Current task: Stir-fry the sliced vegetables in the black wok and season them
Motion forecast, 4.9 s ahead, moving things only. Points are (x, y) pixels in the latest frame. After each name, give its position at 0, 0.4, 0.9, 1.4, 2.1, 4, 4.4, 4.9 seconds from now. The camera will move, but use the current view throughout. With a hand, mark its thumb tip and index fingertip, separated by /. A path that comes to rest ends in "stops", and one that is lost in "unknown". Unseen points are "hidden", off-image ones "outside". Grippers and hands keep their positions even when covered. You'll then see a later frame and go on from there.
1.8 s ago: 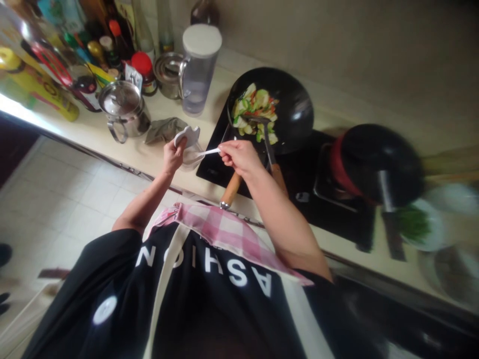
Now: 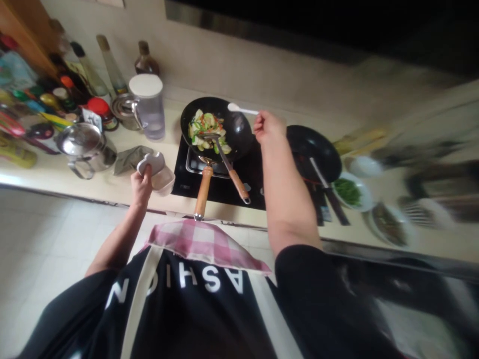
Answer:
white lidded seasoning container: (159, 174) (163, 173) (166, 174) (169, 174) (159, 176) (131, 173) stops
small white spoon: (242, 110) (186, 171) (180, 182) (184, 179) (219, 116) (144, 176) stops
metal spatula with wooden handle: (227, 164) (227, 164) (227, 164) (227, 164) (227, 164) (255, 137) (270, 120) (270, 131)
left hand: (149, 163)/(150, 173) (156, 162)/(156, 174) (160, 164)/(161, 174) (164, 164)/(164, 174) (149, 167)/(150, 177) (214, 195)/(207, 191) (211, 196)/(203, 190) (210, 195)/(203, 190)
right hand: (258, 111)/(264, 113) (191, 166)/(193, 168) (178, 178)/(178, 182) (182, 174)/(186, 176) (230, 113)/(238, 119) (270, 133)/(273, 131) (294, 125)/(291, 121) (297, 125)/(295, 122)

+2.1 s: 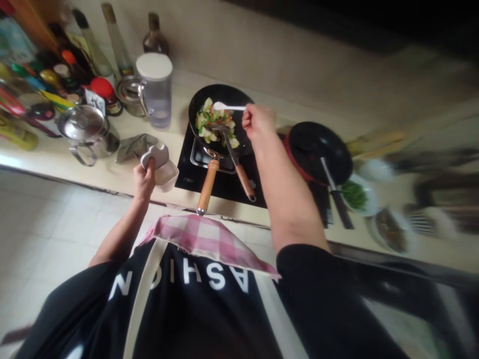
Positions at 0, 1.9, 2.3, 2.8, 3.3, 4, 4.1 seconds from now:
white lidded seasoning container: (162, 168) (133, 163) stops
small white spoon: (228, 107) (146, 167) stops
metal spatula with wooden handle: (233, 158) (265, 132) (282, 114) (282, 126) (256, 127) (271, 138) (274, 139)
left hand: (152, 158)/(152, 169) (217, 190)/(210, 186) stops
right hand: (241, 104)/(249, 111) (283, 128)/(285, 126) (308, 121)/(305, 117) (314, 121)/(311, 117) (276, 126)/(278, 132) (297, 132)/(295, 133) (304, 130)/(302, 132)

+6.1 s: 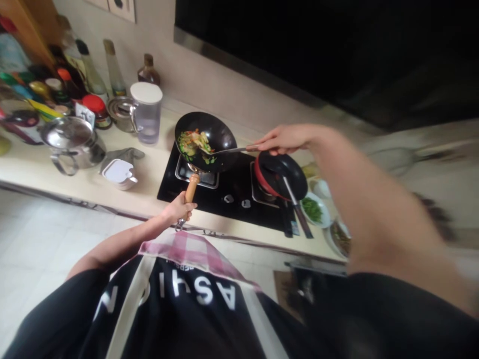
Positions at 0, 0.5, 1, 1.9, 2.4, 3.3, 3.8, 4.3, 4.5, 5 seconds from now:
metal spatula with wooden handle: (231, 151) (222, 142) (241, 151) (251, 149) (237, 153) (228, 182) (216, 167) (222, 165) (214, 162) (216, 172)
right hand: (251, 149)/(251, 148) (230, 148)/(230, 149) (255, 151)/(253, 149) (273, 144)/(267, 138) (257, 150)/(256, 149) (241, 200)/(238, 200) (226, 180)/(223, 185) (231, 180)/(228, 184) (223, 177)/(222, 184) (228, 186)/(225, 190)

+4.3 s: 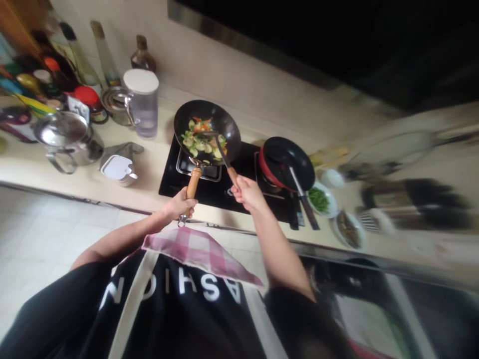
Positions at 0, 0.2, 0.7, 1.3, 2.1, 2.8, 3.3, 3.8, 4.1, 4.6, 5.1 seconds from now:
metal spatula with wooden handle: (224, 157) (215, 154) (217, 165) (217, 165) (217, 165) (227, 153) (241, 148) (229, 148) (231, 130) (236, 136) (231, 125)
black wok with wooden handle: (207, 132) (207, 131) (210, 132) (196, 149) (191, 152) (205, 142) (205, 134) stops
left hand: (199, 201)/(191, 194) (198, 200)/(191, 192) (201, 194)/(193, 193) (204, 205)/(197, 205) (210, 209)/(201, 206) (204, 200)/(200, 199) (204, 199)/(195, 199) stops
right hand: (233, 173)/(230, 177) (225, 170)/(224, 177) (230, 178)/(228, 183) (233, 195)/(238, 196) (232, 193)/(238, 195) (239, 175)/(236, 174) (263, 132)/(264, 136) (255, 143)/(247, 140) (253, 135)/(251, 134) (255, 136)/(252, 133) (256, 129)/(247, 128)

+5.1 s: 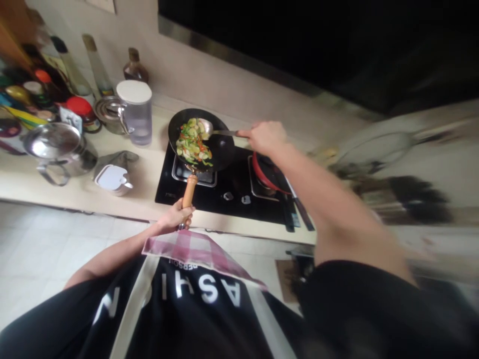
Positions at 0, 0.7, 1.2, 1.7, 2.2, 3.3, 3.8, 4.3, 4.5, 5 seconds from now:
metal spatula with wooden handle: (225, 133) (219, 138) (216, 141) (228, 137) (240, 132) (239, 156) (231, 160) (226, 161) (237, 179) (230, 174)

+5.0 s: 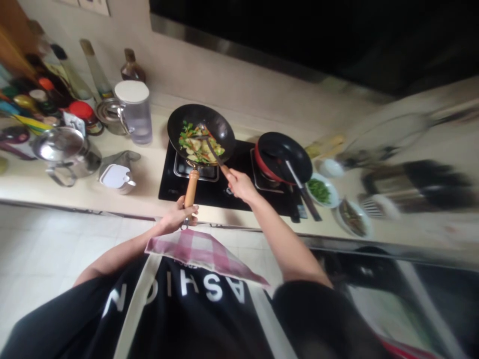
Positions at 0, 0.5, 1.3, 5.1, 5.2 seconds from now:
metal spatula with wooden handle: (231, 166) (224, 161) (218, 162) (243, 144) (234, 138)

